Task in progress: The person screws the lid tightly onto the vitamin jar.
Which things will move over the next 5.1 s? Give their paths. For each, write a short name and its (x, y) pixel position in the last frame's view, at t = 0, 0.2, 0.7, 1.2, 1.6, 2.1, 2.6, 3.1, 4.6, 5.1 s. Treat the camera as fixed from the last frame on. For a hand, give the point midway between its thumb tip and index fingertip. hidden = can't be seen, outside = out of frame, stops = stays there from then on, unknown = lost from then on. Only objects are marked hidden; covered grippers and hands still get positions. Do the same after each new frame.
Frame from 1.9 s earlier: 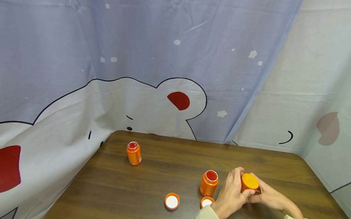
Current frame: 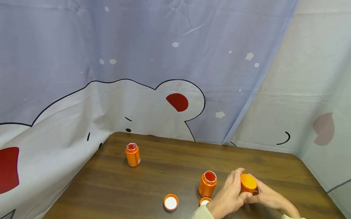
orange lid with white liner: (205, 203) (205, 203) (205, 203) (205, 203) (205, 203) (206, 206) (207, 208) (210, 206) (209, 173) (209, 174)
left hand: (246, 179) (243, 179) (219, 173) (208, 173) (210, 178) stops
right hand: (241, 187) (241, 188) (253, 174) (238, 173) (213, 198) (201, 203) (202, 206) (202, 205) (208, 172) (209, 174)

